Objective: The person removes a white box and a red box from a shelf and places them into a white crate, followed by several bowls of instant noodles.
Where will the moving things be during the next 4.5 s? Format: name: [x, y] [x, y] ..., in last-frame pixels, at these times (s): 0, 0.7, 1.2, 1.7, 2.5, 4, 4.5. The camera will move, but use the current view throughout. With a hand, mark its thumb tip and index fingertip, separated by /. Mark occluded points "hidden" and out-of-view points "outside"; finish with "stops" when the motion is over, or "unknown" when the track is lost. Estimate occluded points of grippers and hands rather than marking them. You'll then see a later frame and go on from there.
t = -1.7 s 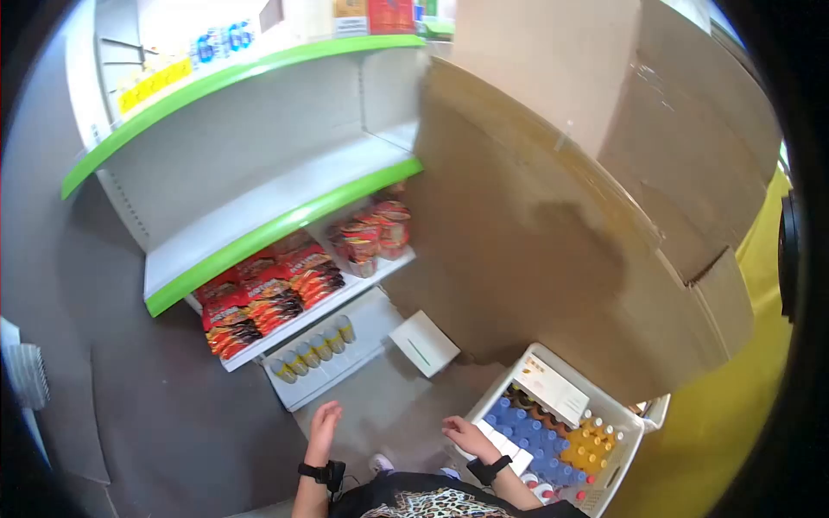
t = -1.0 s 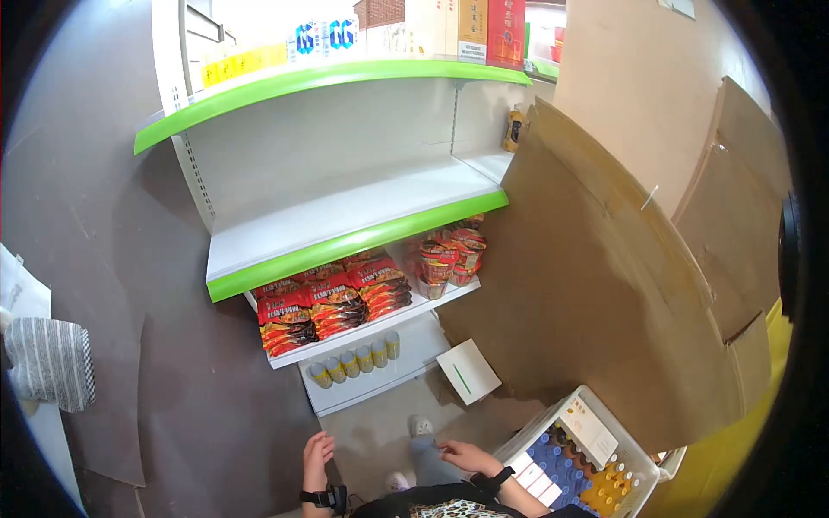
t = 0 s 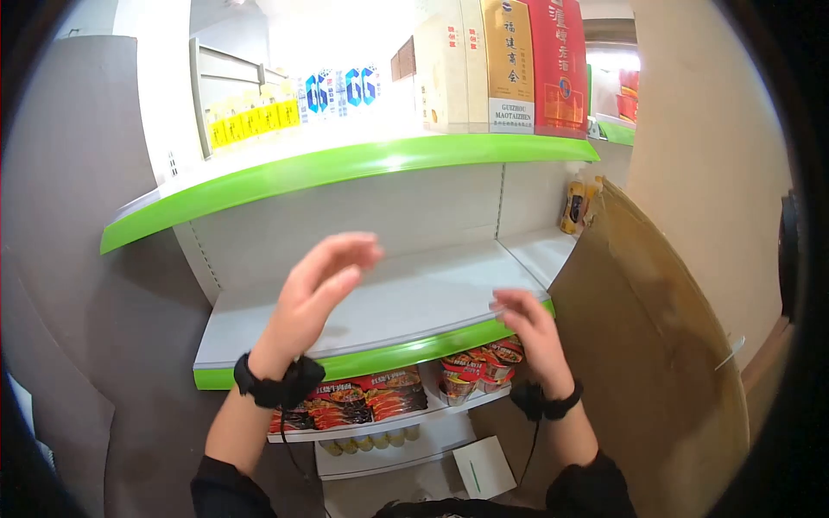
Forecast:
cream-white long carton: [443, 62] [443, 49] [441, 43] [429, 42] [470, 19] [293, 516] outside
left hand: [355, 274]/[370, 242] [446, 112]/[426, 86] [433, 120]/[421, 93] [429, 119]/[416, 88] [452, 125]/[438, 68] outside/[240, 507] outside/[266, 516]
right hand: [506, 315]/[499, 296] [462, 110]/[468, 92] [460, 109]/[463, 91] [448, 107]/[454, 88] [457, 86]/[494, 54] outside outside

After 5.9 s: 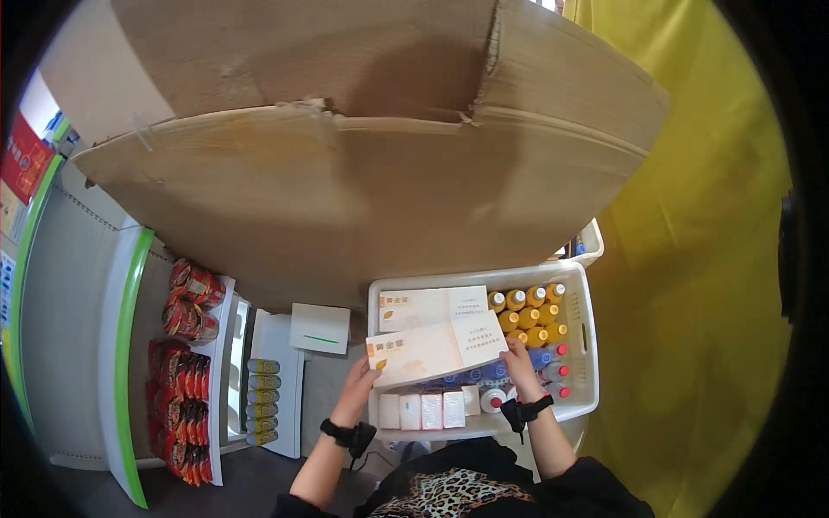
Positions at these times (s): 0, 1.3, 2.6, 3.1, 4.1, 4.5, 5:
cream-white long carton: [437, 350] [433, 302] stops
left hand: [380, 372]/[377, 358] [365, 397]/[367, 388] [257, 509]/[260, 501] [221, 501]/[222, 493] unknown
right hand: [502, 354]/[500, 341] [482, 341]/[488, 325] [308, 437]/[307, 437] [208, 403]/[209, 403] unknown

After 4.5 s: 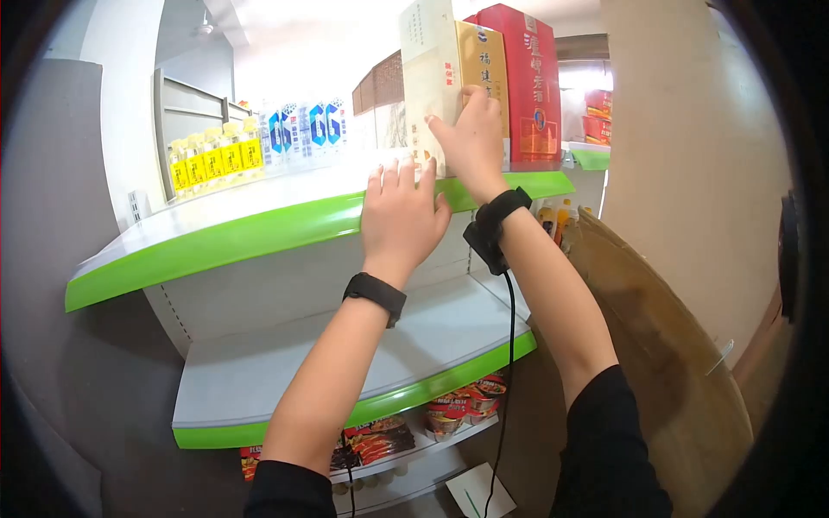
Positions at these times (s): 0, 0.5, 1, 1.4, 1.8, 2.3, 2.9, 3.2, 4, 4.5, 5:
cream-white long carton: [430, 83] [434, 82] [495, 104] [422, 433] outside outside outside hidden outside outside outside
left hand: [437, 194]/[429, 161] [435, 195]/[425, 162] [414, 217]/[359, 166] [317, 495]/[297, 455] outside outside outside outside outside outside outside
right hand: [440, 118]/[471, 94] [444, 105]/[471, 101] [513, 159]/[513, 145] [544, 458]/[561, 390] outside outside unknown

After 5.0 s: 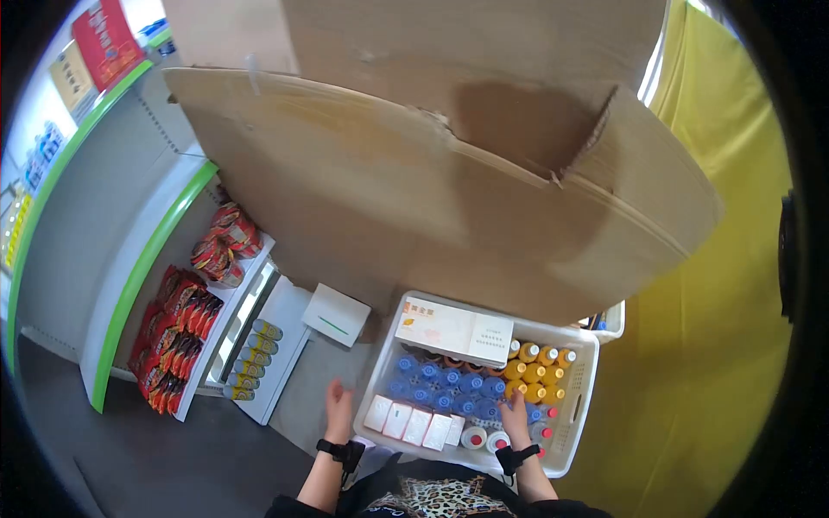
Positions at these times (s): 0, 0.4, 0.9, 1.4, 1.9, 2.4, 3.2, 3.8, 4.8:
gold and white liquor box: [73, 80] [73, 80] [73, 80] [73, 80] [73, 80] [73, 80] [73, 80] [67, 88] [97, 92]
left hand: [350, 391]/[338, 380] [302, 407]/[294, 395] [208, 456]/[206, 450] [197, 478]/[197, 472] [190, 463]/[189, 458] [148, 375]/[147, 368] [61, 129]/[57, 123] [68, 124]/[62, 127] [73, 177]/[58, 162]
right hand: [500, 402]/[514, 388] [419, 393]/[422, 382] [334, 416]/[338, 404] [252, 434]/[255, 422] [252, 396]/[257, 384] [223, 296]/[226, 287] [70, 131]/[71, 110] [73, 123]/[73, 100] [97, 111]/[96, 104]

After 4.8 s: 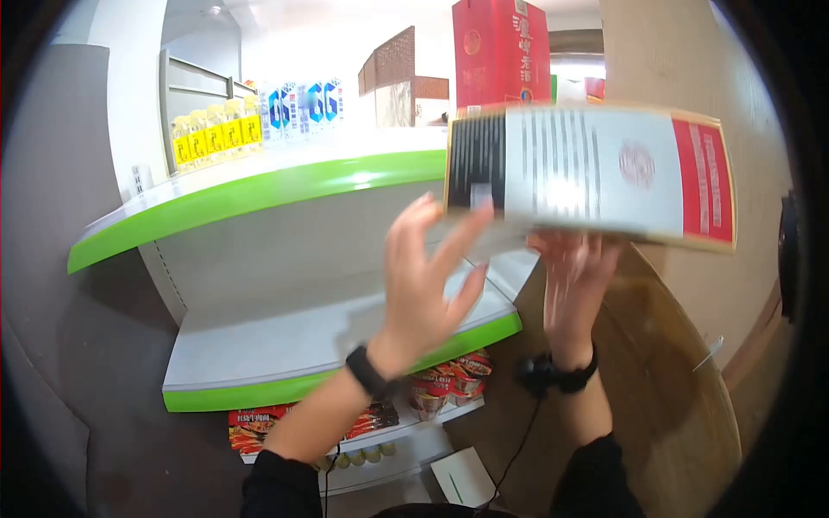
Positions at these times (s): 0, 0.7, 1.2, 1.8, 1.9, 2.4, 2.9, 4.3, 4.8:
gold and white liquor box: [583, 177] [418, 446] outside outside outside outside hidden hidden hidden
left hand: [475, 264]/[477, 210] [364, 497]/[336, 440] outside/[269, 502] outside outside outside unknown
right hand: [612, 239]/[583, 200] [476, 459]/[488, 435] outside/[424, 515] outside outside unknown

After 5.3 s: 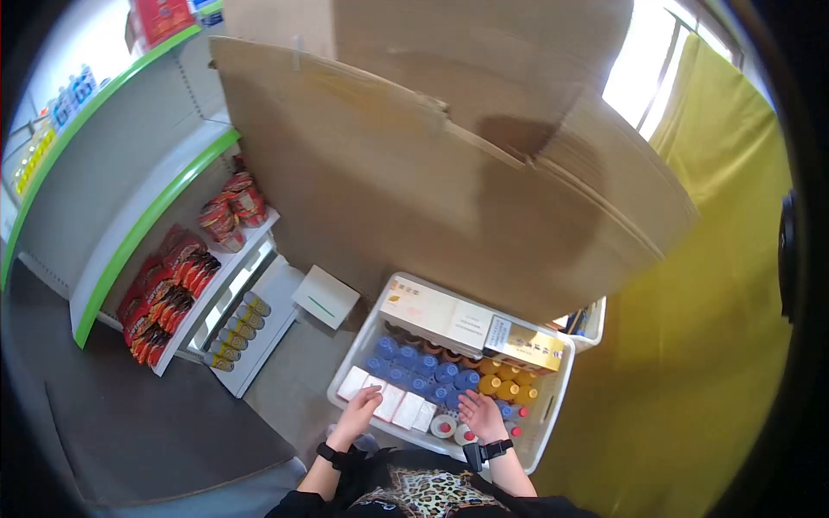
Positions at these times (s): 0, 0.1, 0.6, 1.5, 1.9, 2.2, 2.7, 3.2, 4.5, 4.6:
tall red liquor box: [162, 21] [162, 21] [162, 21] [162, 21] [162, 21] [162, 21] [162, 21] [156, 4] [173, 54] [185, 98]
left hand: [380, 398]/[380, 389] [354, 400]/[354, 390] [205, 414]/[206, 403] [151, 450]/[153, 442] [139, 391]/[142, 386] [143, 304]/[146, 298] [106, 117]/[105, 96] [152, 43]/[134, 40] [124, 116]/[96, 112] [129, 157]/[101, 142]
right hand: [482, 395]/[469, 393] [458, 388]/[443, 386] [309, 378]/[300, 379] [229, 372]/[230, 377] [209, 293]/[208, 299] [232, 214]/[231, 218] [154, 78]/[157, 67] [171, 8]/outside [211, 49]/[212, 40] [211, 79]/[217, 69]

